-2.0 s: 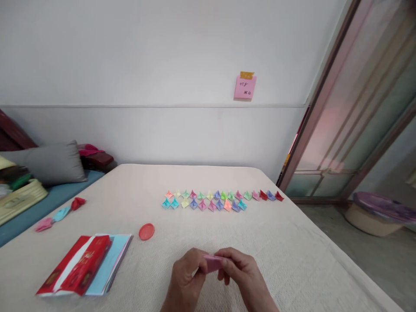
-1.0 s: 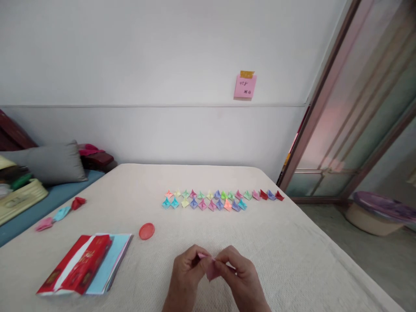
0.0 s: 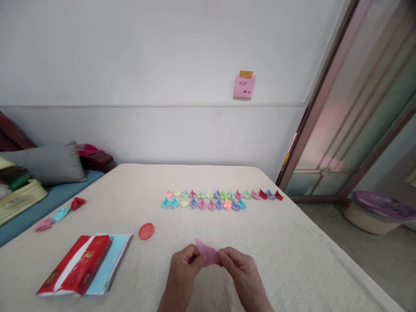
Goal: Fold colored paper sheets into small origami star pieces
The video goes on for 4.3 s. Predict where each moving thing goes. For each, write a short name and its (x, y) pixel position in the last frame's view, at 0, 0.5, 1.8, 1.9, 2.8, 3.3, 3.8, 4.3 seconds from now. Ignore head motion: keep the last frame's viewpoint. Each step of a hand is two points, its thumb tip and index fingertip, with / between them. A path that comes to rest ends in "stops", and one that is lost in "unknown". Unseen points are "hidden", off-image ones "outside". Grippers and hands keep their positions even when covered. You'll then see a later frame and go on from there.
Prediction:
pink origami paper: (208, 253) (207, 250) (212, 255) (214, 258) (212, 264) stops
left hand: (207, 254)/(206, 263) (205, 249)/(203, 260) (210, 257)/(212, 254) (215, 262)/(217, 259) (212, 256)/(213, 264) (211, 253)/(212, 270) (209, 253)/(207, 269) (210, 251)/(205, 265)
right hand: (219, 251)/(216, 265) (220, 249)/(225, 268) (219, 259)/(213, 260) (219, 256)/(217, 264) (215, 261)/(222, 271) (216, 256)/(220, 267) (216, 260)/(224, 267) (215, 257)/(221, 262)

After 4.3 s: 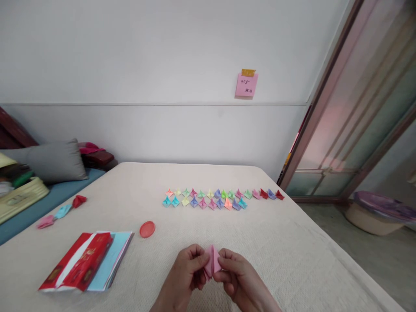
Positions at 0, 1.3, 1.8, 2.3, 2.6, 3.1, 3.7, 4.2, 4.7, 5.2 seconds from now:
pink origami paper: (213, 263) (213, 255) (213, 258) (213, 255) (214, 255) (214, 252) (215, 252) (215, 254) (211, 255) (214, 262)
left hand: (210, 250)/(206, 263) (209, 256)/(207, 247) (212, 257)/(210, 254) (210, 259)/(213, 262) (207, 258)/(214, 264) (218, 259)/(210, 259) (216, 255)/(216, 267) (214, 253)/(216, 264) (211, 253)/(208, 267) (210, 247)/(211, 259)
right hand: (215, 255)/(222, 261) (217, 256)/(222, 252) (216, 257)/(219, 260) (220, 260)/(219, 259) (223, 258)/(222, 260) (219, 257)/(225, 258) (218, 252)/(221, 255) (219, 253)/(224, 265) (218, 251)/(217, 264) (214, 257)/(216, 268)

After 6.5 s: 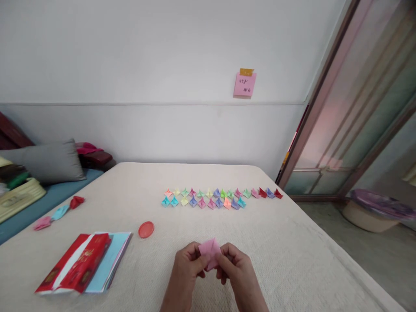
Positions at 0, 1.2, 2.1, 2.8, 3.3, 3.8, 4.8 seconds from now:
pink origami paper: (210, 253) (215, 266) (215, 262) stops
left hand: (212, 253)/(209, 260) (210, 260)/(213, 260) (213, 264)/(213, 268) (213, 259)/(207, 248) (215, 260)/(214, 265) (208, 252)/(210, 258) (214, 257)/(211, 265)
right hand: (215, 252)/(217, 262) (220, 262)/(218, 261) (223, 265)/(218, 271) (217, 260)/(220, 268) (216, 261)/(218, 271) (217, 258)/(219, 269) (215, 258)/(218, 271)

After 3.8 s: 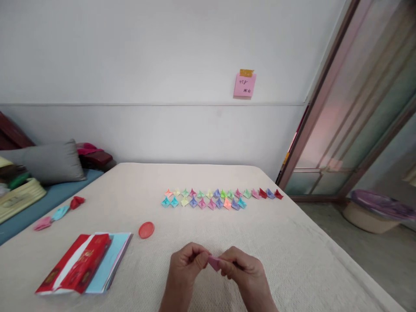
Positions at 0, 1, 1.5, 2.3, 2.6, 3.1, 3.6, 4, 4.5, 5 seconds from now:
pink origami paper: (214, 263) (213, 261) (212, 260) (211, 251) (212, 255) (216, 263) (222, 267) (217, 271) (214, 266) (216, 259)
left hand: (208, 253)/(210, 259) (214, 258)/(211, 266) (206, 249)/(208, 260) (214, 252)/(210, 265) (214, 254)/(212, 267) (215, 261)/(218, 269) (217, 260)/(222, 261) (219, 264)/(221, 283) (219, 262)/(214, 269) (221, 267)/(215, 252)
right hand: (217, 259)/(219, 270) (215, 258)/(218, 272) (220, 248)/(221, 264) (224, 250)/(223, 244) (224, 259)/(218, 256) (223, 265)/(216, 267) (226, 260)/(228, 281) (220, 265)/(221, 279) (214, 264)/(220, 269) (216, 261)/(220, 267)

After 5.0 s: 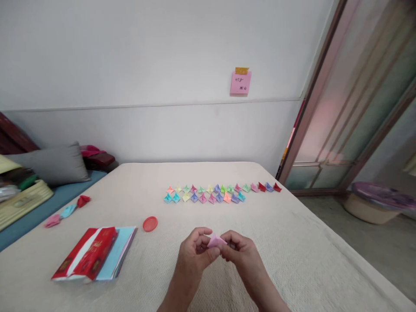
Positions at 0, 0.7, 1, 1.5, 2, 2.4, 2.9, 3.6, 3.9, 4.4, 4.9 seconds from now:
left hand: (220, 248)/(215, 236) (217, 241)/(217, 245) (216, 243)/(211, 234) (214, 246)/(212, 241) (216, 246)/(218, 248) (212, 249)/(214, 249) (211, 247)/(209, 242) (208, 246)/(203, 232) (210, 242)/(203, 229) (204, 238)/(199, 226) (203, 237)/(195, 226)
right hand: (216, 244)/(219, 249) (217, 240)/(221, 253) (218, 244)/(221, 236) (215, 246)/(219, 242) (217, 245)/(219, 248) (218, 250)/(215, 248) (219, 250)/(213, 245) (215, 241)/(215, 252) (214, 242)/(215, 251) (212, 243)/(215, 255) (208, 245)/(209, 259)

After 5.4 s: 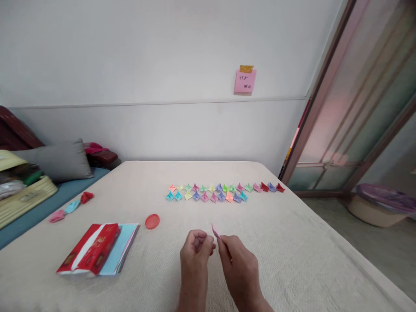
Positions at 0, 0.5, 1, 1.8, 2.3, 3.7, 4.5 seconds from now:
pink origami paper: (216, 235) (211, 238) (216, 245) (218, 245) (218, 245) (217, 246) (215, 242)
left hand: (212, 234)/(210, 237) (211, 235)/(214, 238) (217, 241)/(220, 242) (218, 249)/(218, 250) (218, 247)/(213, 237) (215, 243)/(212, 234) (217, 242)/(219, 252)
right hand: (219, 242)/(215, 247) (217, 239)/(216, 238) (216, 241)/(220, 244) (224, 249)/(220, 254) (219, 244)/(218, 248) (218, 246)/(225, 258) (223, 241)/(226, 253)

